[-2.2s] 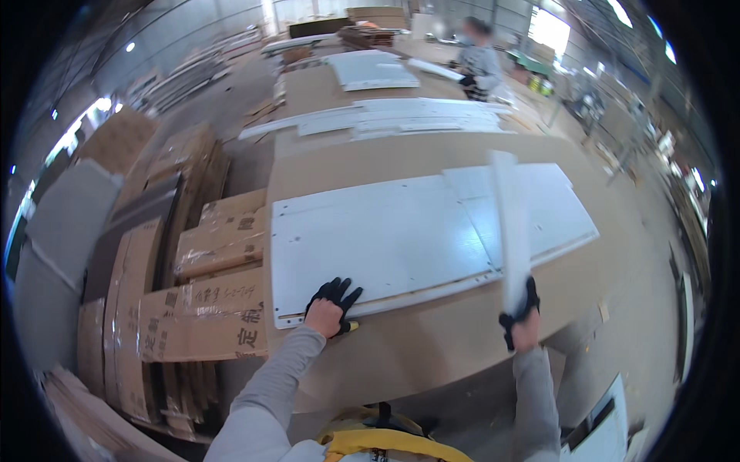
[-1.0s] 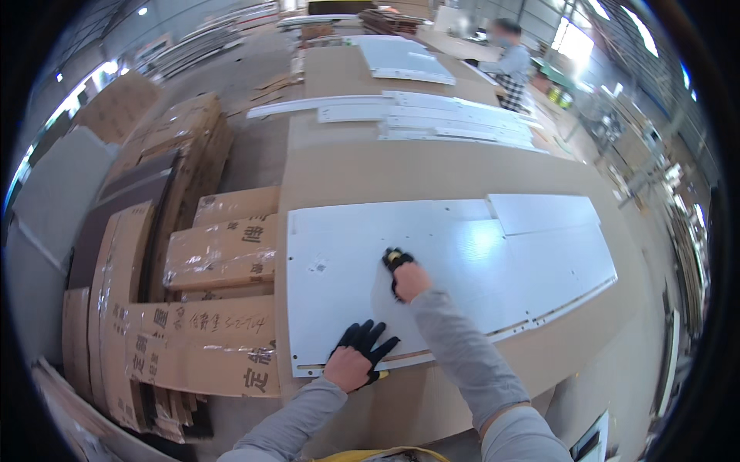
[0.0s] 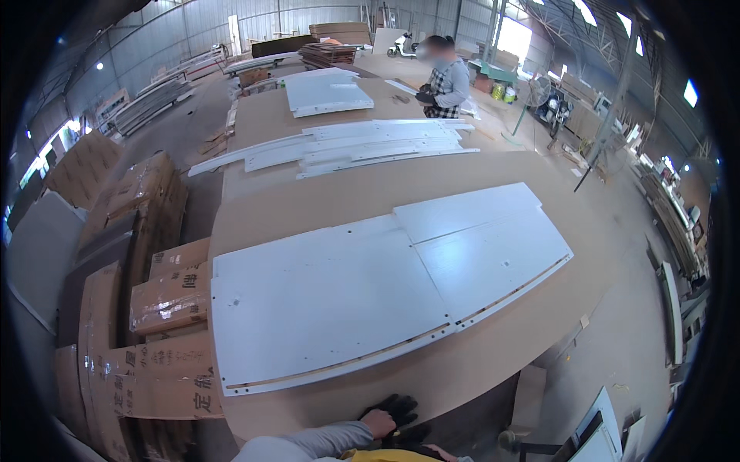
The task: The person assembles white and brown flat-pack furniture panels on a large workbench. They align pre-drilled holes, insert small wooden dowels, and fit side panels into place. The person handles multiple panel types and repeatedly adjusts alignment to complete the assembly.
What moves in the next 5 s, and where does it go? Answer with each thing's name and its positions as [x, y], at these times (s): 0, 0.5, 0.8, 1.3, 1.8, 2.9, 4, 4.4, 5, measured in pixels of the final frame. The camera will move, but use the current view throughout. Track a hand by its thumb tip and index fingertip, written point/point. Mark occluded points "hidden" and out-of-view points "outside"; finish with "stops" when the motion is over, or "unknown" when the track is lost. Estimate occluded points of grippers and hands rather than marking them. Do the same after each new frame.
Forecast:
left hand: [388, 425]/[392, 422] [380, 427]/[392, 415] [443, 381]/[440, 376] [549, 284]/[546, 264] [549, 270]/[545, 247] [594, 234]/[586, 226] [580, 232]/[576, 235] [574, 229]/[571, 224] [532, 179]/[528, 179]
right hand: [428, 448]/[419, 444] [500, 335]/[499, 335] [514, 278]/[511, 273] [541, 264]/[534, 263] [608, 265]/[602, 268] [605, 250]/[603, 256] [565, 242]/[568, 249] [568, 194]/[566, 197] [534, 151]/[532, 153]

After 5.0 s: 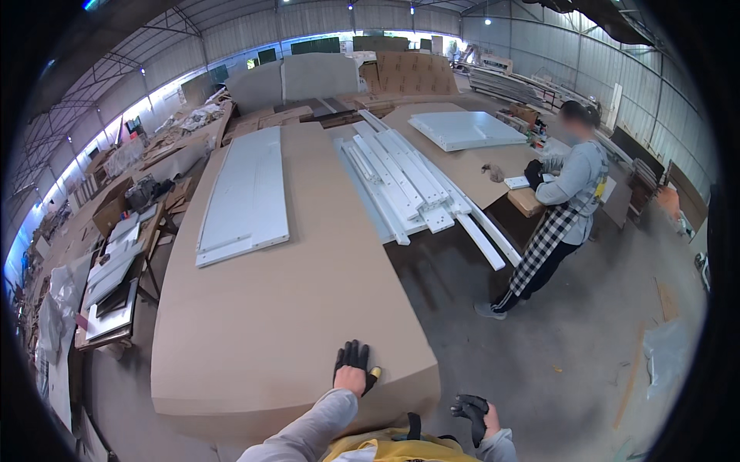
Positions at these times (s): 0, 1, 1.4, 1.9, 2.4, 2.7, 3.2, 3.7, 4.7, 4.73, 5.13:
short white strip with edge holes: hidden hidden [410, 175] [396, 165] [394, 163] [390, 155] [404, 183] [357, 189] [364, 212] [365, 212] [346, 213]
long narrow white drilled slat: hidden [419, 169] [419, 169] [419, 169] [420, 176] [418, 170] [416, 166] [402, 167] [376, 179] stops
left hand: [375, 370]/[362, 345] [399, 281]/[389, 269] [411, 209]/[402, 197] [405, 187]/[402, 178] [397, 185]/[396, 180] [395, 176]/[387, 165] [399, 200]/[395, 200] [357, 207]/[356, 208] [372, 232]/[374, 229] [373, 232]/[374, 229] [357, 232]/[362, 230]
right hand: [465, 404]/[459, 398] [458, 222]/[458, 215] [436, 213]/[449, 204] [437, 215]/[449, 210] [447, 215]/[453, 213] [452, 185]/[451, 183] [428, 193]/[434, 195] [412, 207]/[415, 207] [373, 185]/[380, 185] [372, 184]/[380, 185] [398, 162]/[397, 166]

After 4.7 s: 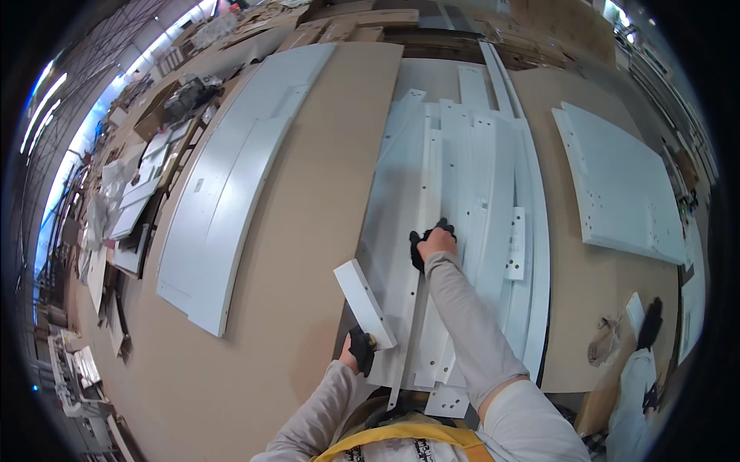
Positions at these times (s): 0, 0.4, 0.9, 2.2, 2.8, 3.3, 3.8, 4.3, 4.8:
short white strip with edge holes: [364, 303] [318, 315] [252, 320] [315, 323] [353, 383] [294, 431] outside outside outside
medium plain white strip: [435, 188] [441, 210] [473, 280] [506, 265] [360, 352] [286, 404] [255, 441] outside outside
left hand: [365, 332]/[374, 323] [331, 339]/[344, 331] [271, 341]/[270, 325] [342, 341]/[347, 337] [391, 413]/[391, 382] [350, 442]/[355, 427] outside/[304, 450] outside outside
right hand: [413, 238]/[430, 239] [471, 239]/[466, 241] [488, 333]/[486, 321] [502, 337]/[506, 326] [402, 420]/[422, 391] [375, 450]/[374, 433] outside outside outside

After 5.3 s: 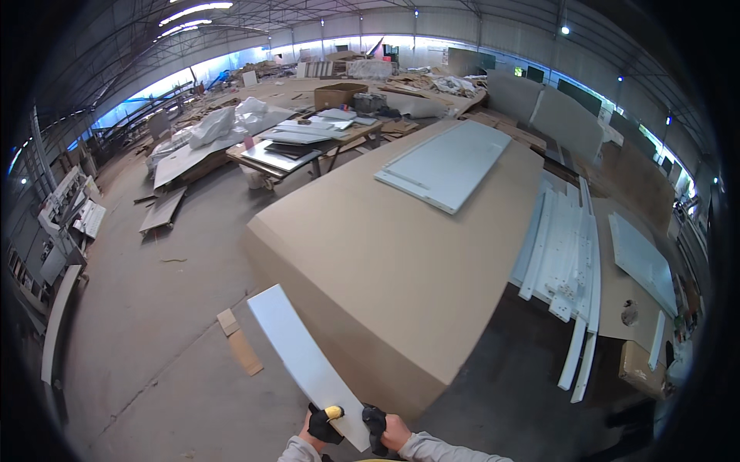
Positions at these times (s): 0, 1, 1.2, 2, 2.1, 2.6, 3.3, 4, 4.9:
large white grooved panel: [432, 167] [432, 167] [432, 167] [432, 167] [432, 167] [432, 167] [432, 167] [432, 167] [416, 130]
short white strip with edge holes: hidden hidden hidden [264, 151] hidden hidden hidden hidden [426, 123]
medium plain white strip: [303, 367] [154, 251] [144, 239] [253, 163] [264, 154] [318, 131] [419, 156] hidden [409, 125]
left hand: [337, 410]/[338, 396] [158, 271]/[171, 266] [150, 251]/[163, 246] [249, 164]/[261, 167] [261, 150]/[273, 154] [317, 125]/[325, 129] [419, 155]/[422, 158] [424, 153]/[423, 164] [410, 122]/[413, 131]
right hand: [372, 426]/[367, 419] [191, 291]/[193, 294] [187, 271]/[189, 271] [252, 193]/[255, 197] [271, 186]/[274, 189] [383, 169]/[387, 172] [469, 184]/[467, 194] [464, 187]/[466, 194] [400, 135]/[407, 137]

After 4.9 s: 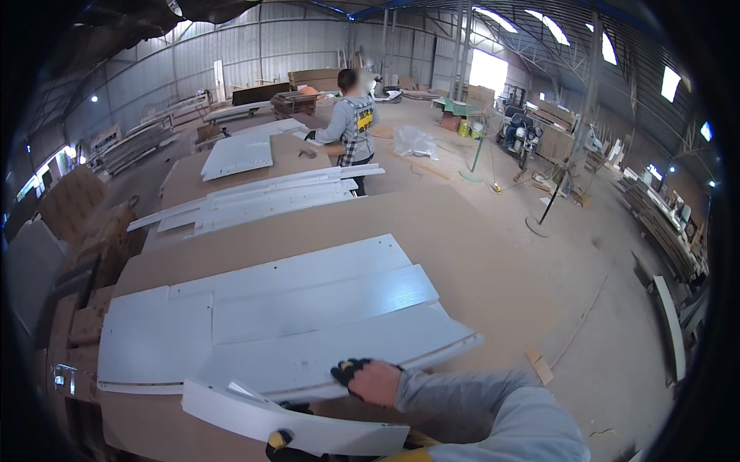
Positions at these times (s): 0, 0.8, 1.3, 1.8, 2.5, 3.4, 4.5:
large white grooved panel: [335, 356] [284, 245] [295, 255] [301, 331] [318, 324] [328, 334] [333, 308]
short white strip with edge holes: [252, 395] [255, 384] [260, 365] [265, 348] hidden hidden [145, 358]
medium plain white strip: [291, 430] [298, 416] [332, 386] [324, 373] [322, 400] [295, 396] [202, 358]
left hand: [284, 428]/[298, 409] [299, 423]/[298, 402] [337, 389]/[335, 383] [332, 377]/[333, 374] [317, 397]/[317, 395] [296, 399]/[296, 393] [185, 371]/[192, 367]
right hand: [360, 390]/[349, 378] [337, 218]/[336, 204] [323, 196]/[321, 195] [303, 258]/[310, 255] [319, 264]/[317, 263] [452, 318]/[452, 306] [247, 397]/[262, 371]

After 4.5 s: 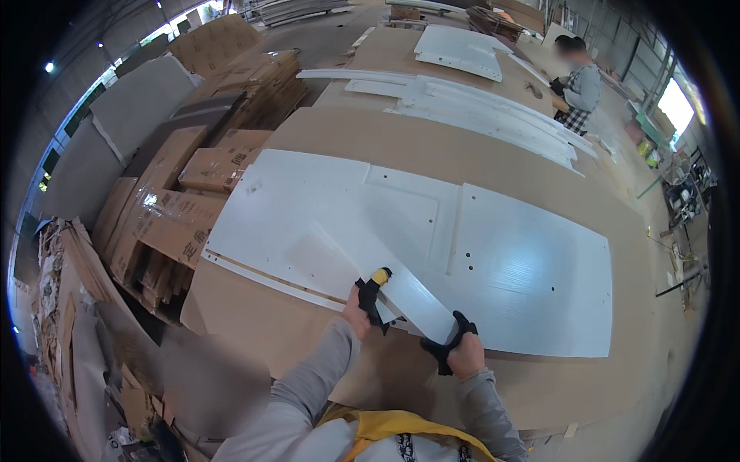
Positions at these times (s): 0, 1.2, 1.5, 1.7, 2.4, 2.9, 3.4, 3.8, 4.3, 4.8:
short white strip with edge holes: [338, 271] hidden hidden hidden hidden hidden [383, 280] [383, 280] [299, 240] [277, 250]
medium plain white strip: [393, 275] [412, 302] stops
flat metal scraper blade: hidden hidden hidden hidden [196, 451] [190, 460] outside [469, 401] [371, 247] [346, 240]
left hand: [364, 283]/[372, 278] [428, 398]/[445, 396] [406, 429]/[422, 423] [397, 460]/[412, 461] outside outside [329, 429]/[350, 429] [319, 339]/[327, 325] [310, 292]/[313, 280] [268, 302]/[263, 288]
right hand: [433, 346]/[460, 321] [319, 430]/[318, 419] [302, 447]/[310, 444] outside [194, 438]/[192, 436] [199, 461]/[195, 461] outside [456, 422]/[445, 411] [375, 258]/[368, 258] [343, 254]/[347, 259]

